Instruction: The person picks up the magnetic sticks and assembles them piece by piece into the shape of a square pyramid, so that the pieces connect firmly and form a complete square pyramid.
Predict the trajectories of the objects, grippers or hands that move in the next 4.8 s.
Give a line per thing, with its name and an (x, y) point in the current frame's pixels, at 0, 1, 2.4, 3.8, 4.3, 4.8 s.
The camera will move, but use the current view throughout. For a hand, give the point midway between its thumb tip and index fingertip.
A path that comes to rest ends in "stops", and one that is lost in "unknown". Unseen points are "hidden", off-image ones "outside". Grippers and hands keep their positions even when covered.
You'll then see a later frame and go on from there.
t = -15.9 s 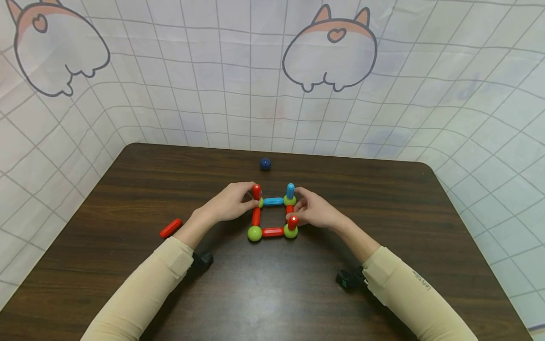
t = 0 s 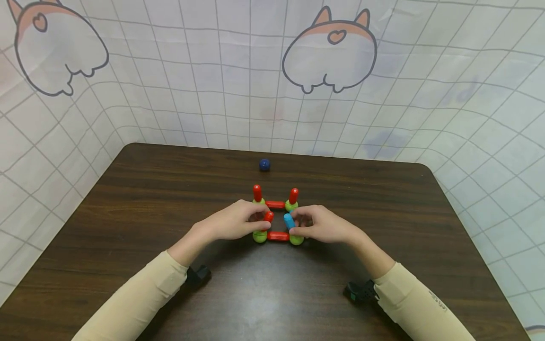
left hand: (270, 223) (270, 224) (271, 224) (255, 186) (264, 191) (266, 197)
right hand: (289, 228) (290, 228) (288, 229) (295, 203) (294, 196) (288, 202)

